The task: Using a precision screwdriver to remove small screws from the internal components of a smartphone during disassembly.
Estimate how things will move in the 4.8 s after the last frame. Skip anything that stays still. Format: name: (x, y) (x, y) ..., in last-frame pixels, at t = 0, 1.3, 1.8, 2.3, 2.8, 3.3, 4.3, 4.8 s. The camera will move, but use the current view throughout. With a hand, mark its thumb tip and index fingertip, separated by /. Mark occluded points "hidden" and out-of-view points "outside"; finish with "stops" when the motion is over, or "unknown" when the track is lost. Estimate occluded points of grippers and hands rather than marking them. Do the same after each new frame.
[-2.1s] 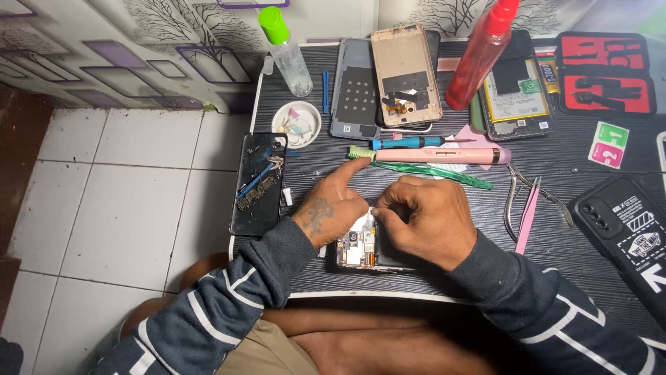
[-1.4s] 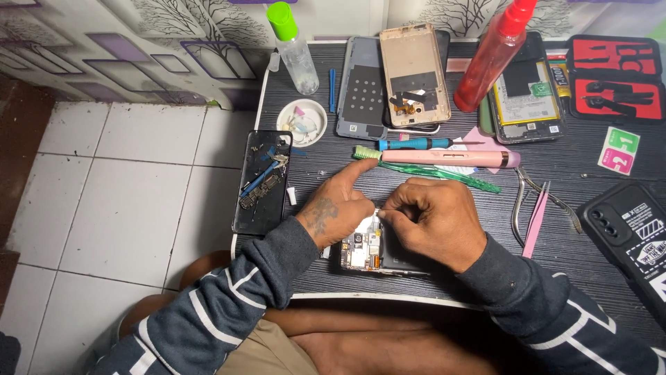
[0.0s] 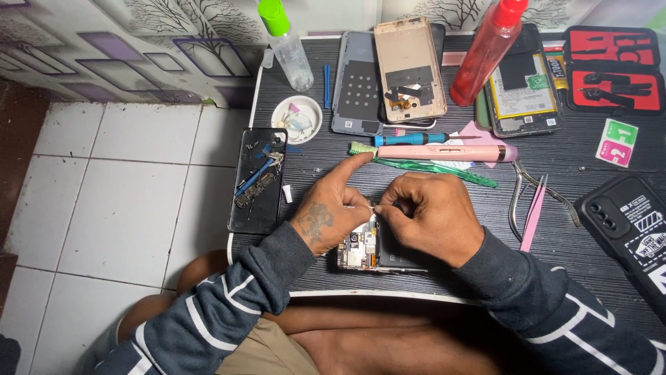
left hand: (365, 214)/(372, 156) (360, 212)/(372, 160) (362, 212)/(373, 160) (363, 205)/(381, 195) (370, 188)/(377, 201) (374, 193)/(376, 203) (370, 188)/(382, 193) (378, 198)/(382, 191)
right hand: (382, 208)/(387, 211) (384, 209)/(386, 206) (388, 208)/(389, 206) (394, 196)/(393, 202) (397, 186)/(398, 190) (397, 182)/(399, 165) (395, 185)/(403, 197) (394, 185)/(400, 195)

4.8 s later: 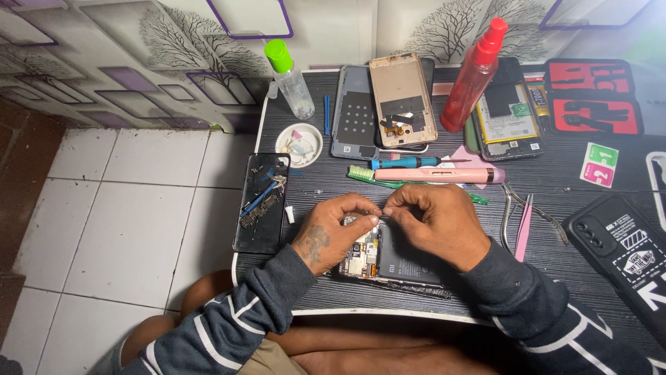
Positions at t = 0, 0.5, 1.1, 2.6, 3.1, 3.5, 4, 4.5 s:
left hand: (375, 217)/(379, 210) (375, 217)/(378, 210) (375, 215)/(379, 208) (363, 226)/(377, 204) (364, 230)/(376, 201) (367, 223)/(373, 225) (369, 214)/(372, 216) (368, 212)/(374, 211)
right hand: (389, 205)/(395, 214) (387, 208)/(395, 217) (389, 208)/(398, 221) (391, 216)/(398, 223) (384, 222)/(393, 228) (382, 215)/(389, 224) (384, 207)/(385, 209) (384, 211)/(385, 217)

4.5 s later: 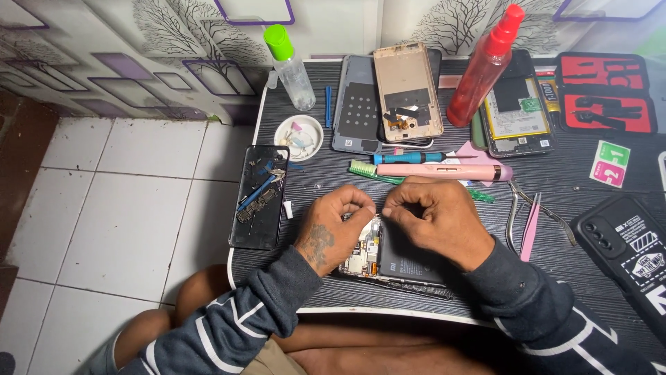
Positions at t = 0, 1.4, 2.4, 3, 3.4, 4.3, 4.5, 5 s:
left hand: (369, 209)/(375, 208) (365, 224)/(375, 200) (368, 227)/(375, 198) (365, 228)/(373, 191) (366, 230)/(372, 191) (364, 231)/(371, 188) stops
right hand: (386, 208)/(387, 214) (386, 222)/(389, 224) (388, 223)/(386, 225) (384, 225)/(387, 227) stops

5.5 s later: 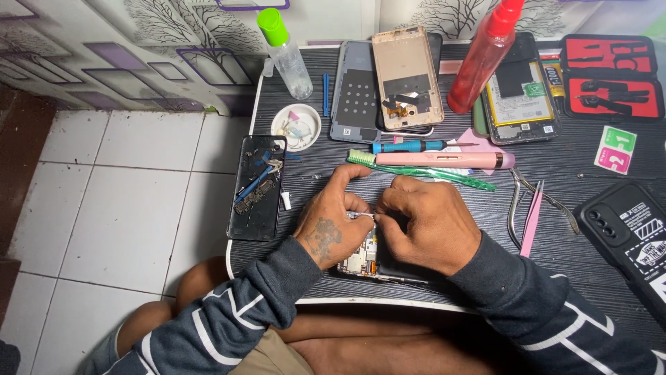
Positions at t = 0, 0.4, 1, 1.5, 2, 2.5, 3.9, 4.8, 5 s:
right hand: (381, 216)/(387, 219) (381, 218)/(385, 221) (381, 217)/(384, 219) (382, 215)/(388, 221) (382, 217)/(383, 219) (382, 218)/(381, 220) (395, 224)/(391, 222) (401, 213)/(403, 216) (402, 209)/(403, 212)

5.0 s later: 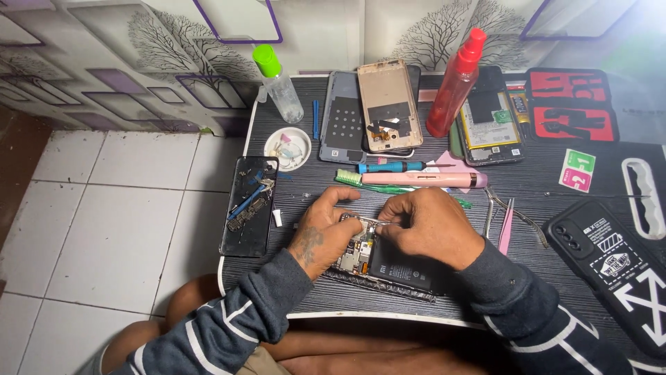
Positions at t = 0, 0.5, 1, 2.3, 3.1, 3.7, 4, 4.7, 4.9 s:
opened smartphone with exposed board and black battery: (383, 257) (383, 255) (383, 254) (389, 250) (388, 252) (393, 255) stops
left hand: (354, 231)/(360, 199) (354, 229)/(361, 204) (354, 229)/(357, 205) (355, 232)/(350, 196) (362, 257)/(359, 234) (401, 244)/(399, 211) (401, 240)/(402, 208) (381, 232)/(381, 211) (374, 230)/(380, 216)
right hand: (386, 225)/(387, 228) (387, 220)/(384, 225) (394, 218)/(393, 220) (425, 160)/(424, 163) (432, 173)/(431, 169) (428, 181)/(413, 172) (424, 179)/(415, 168) (433, 184)/(440, 195) (469, 165)/(464, 174)

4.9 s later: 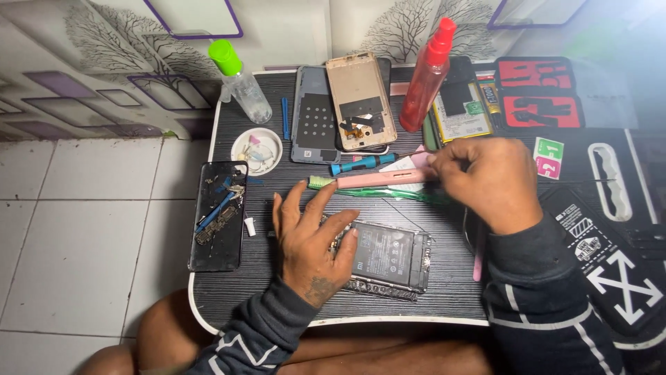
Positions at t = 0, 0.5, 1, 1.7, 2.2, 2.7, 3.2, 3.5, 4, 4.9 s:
opened smartphone with exposed board and black battery: (373, 254) (370, 255) (368, 257) (362, 252) (359, 253) (358, 252) (360, 254) (368, 255) stops
blue precision screwdriver: (371, 162) (371, 162) (371, 162) (351, 169) (346, 183) (344, 181) (344, 154) (452, 148) (416, 178) (416, 168)
pink pen-shaped tool: (400, 177) (400, 177) (400, 177) (400, 177) (347, 195) (348, 194) (391, 185) stops
left hand: (353, 231)/(357, 216) (346, 228)/(352, 219) (324, 220)/(318, 189) (310, 220)/(300, 180) (297, 219)/(284, 181) (299, 217)/(297, 179) (302, 217)/(314, 187) (339, 224)/(346, 218) (347, 223)/(353, 212) (341, 220)/(350, 203)
right hand: (444, 158)/(440, 167) (507, 125)/(501, 119) (365, 180)/(362, 168) (362, 174)/(359, 171) (355, 180)/(359, 173) (356, 180)/(355, 176) (347, 159)/(348, 145) (471, 131)/(528, 79) (428, 158)/(438, 129) (432, 150)/(449, 123)

